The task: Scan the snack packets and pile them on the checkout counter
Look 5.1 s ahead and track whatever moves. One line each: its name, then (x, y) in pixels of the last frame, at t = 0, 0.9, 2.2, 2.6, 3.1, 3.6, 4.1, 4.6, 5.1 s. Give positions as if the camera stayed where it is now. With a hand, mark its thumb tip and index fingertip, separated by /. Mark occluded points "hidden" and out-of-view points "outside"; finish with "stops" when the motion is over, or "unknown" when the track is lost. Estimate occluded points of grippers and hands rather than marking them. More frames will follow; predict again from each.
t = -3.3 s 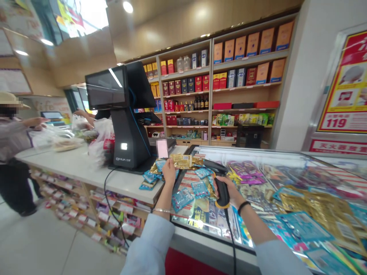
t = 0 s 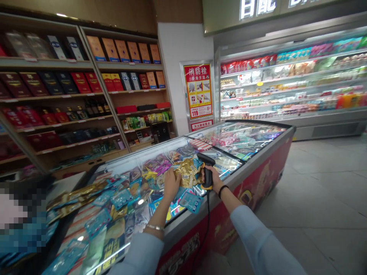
black and yellow barcode scanner: (207, 171) (130, 188) (118, 201) (118, 203) (120, 201) (128, 188) (194, 150) (209, 161) (209, 164)
small blue snack packet: hidden hidden (71, 196) (70, 196) (76, 193) (108, 182) (151, 153) (176, 164) (178, 170)
left hand: (180, 172)/(175, 167) (87, 213)/(79, 204) (73, 205)/(58, 190) (67, 206)/(57, 189) (75, 201)/(62, 187) (110, 187)/(96, 176) (151, 162)/(141, 147) (174, 170)/(170, 158) (178, 174)/(176, 168)
right hand: (206, 166)/(204, 168) (125, 185)/(127, 188) (112, 195)/(115, 200) (111, 197)/(114, 200) (114, 196)/(116, 199) (124, 179)/(121, 184) (191, 143)/(189, 146) (207, 156)/(205, 158) (209, 159)/(207, 161)

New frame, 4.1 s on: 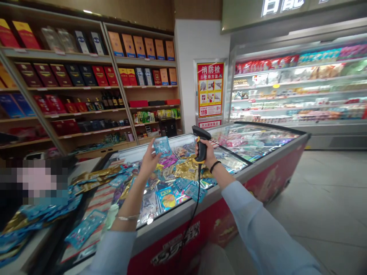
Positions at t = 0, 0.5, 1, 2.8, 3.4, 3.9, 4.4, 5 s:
black and yellow barcode scanner: (202, 146) (215, 159) (215, 162) hidden (206, 157) (151, 169) (143, 177) (142, 178)
small blue snack packet: (162, 146) (183, 159) (185, 164) (185, 168) stops
left hand: (162, 153)/(154, 139) (181, 164)/(178, 152) (185, 169)/(182, 163) (180, 166)/(181, 162) (155, 156)/(158, 151) (96, 172)/(107, 166) (101, 182)/(102, 177) (115, 188)/(115, 182)
right hand: (200, 140)/(198, 142) (214, 154)/(211, 155) (215, 157)/(213, 159) unknown

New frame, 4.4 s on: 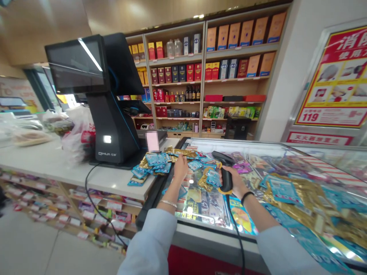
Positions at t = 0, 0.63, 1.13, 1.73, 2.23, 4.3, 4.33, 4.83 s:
black and yellow barcode scanner: (226, 173) (225, 174) (224, 174) (225, 174) (223, 176) (269, 163) (279, 163) outside
small blue snack packet: (195, 165) (196, 164) (196, 166) (188, 152) (178, 147) (195, 137) (198, 133) (283, 136)
left hand: (185, 158)/(185, 154) (191, 168)/(191, 163) (193, 173)/(193, 167) (187, 157)/(184, 155) (177, 153)/(174, 153) (195, 141)/(184, 129) (195, 141)/(184, 129) (274, 146)/(251, 125)
right hand: (222, 166)/(222, 170) (221, 167)/(221, 170) (220, 167)/(219, 170) (221, 166)/(220, 172) (219, 169)/(219, 173) (268, 151)/(261, 152) (278, 150)/(270, 150) outside

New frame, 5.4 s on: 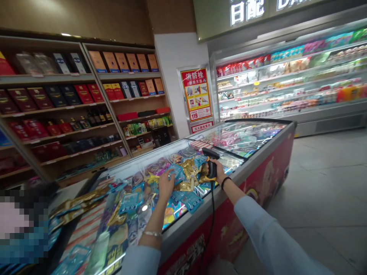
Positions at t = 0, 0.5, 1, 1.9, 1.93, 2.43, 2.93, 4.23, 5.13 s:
black and yellow barcode scanner: (212, 164) (210, 167) (210, 167) (210, 167) (210, 167) (202, 161) (147, 182) (137, 190) (133, 199)
gold snack packet: hidden hidden hidden hidden hidden hidden hidden (94, 212) (54, 216)
left hand: (172, 176)/(173, 171) (178, 178)/(176, 172) (178, 178)/(174, 171) (177, 177)/(169, 171) (177, 177)/(169, 171) (144, 169)/(140, 163) (97, 195)/(97, 194) (88, 210)/(89, 210) (41, 219)/(36, 219)

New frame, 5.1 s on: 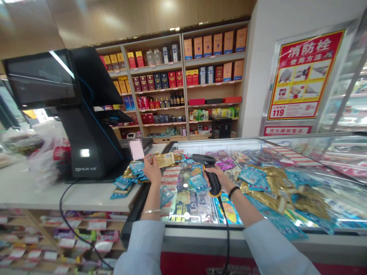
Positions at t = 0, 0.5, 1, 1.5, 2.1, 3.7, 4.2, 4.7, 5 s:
black and yellow barcode scanner: (211, 176) (208, 175) (221, 178) (337, 169) (356, 198) (219, 166) (206, 175) stops
gold snack packet: (163, 160) (175, 158) (187, 157) (236, 148) (258, 170) (256, 172) stops
bunch of blue and gold snack packets: (138, 170) (138, 170) (138, 170) (138, 170) (138, 170) (138, 170) (144, 171) (169, 173) (172, 172)
right hand: (206, 169)/(206, 172) (204, 168)/(205, 172) (218, 168)/(216, 173) (333, 161)/(326, 164) (356, 189)/(345, 189) (217, 161)/(217, 165) (203, 169)/(204, 174) unknown

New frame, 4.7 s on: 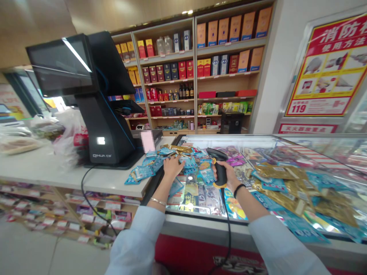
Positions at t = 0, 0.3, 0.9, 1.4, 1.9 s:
bunch of blue and gold snack packets: (180, 165) (183, 164) (191, 165) (193, 163) (193, 163)
small blue snack packet: hidden hidden (198, 162) (192, 149) (181, 143)
left hand: (183, 162)/(179, 157) (181, 160)/(180, 159) (200, 165)/(191, 164) (188, 155)/(188, 157) (178, 149)/(178, 151)

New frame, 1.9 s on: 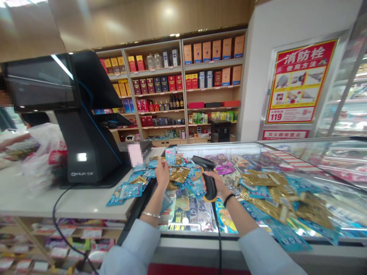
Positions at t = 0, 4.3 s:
left hand: (167, 162)/(167, 163) (212, 156)/(214, 157)

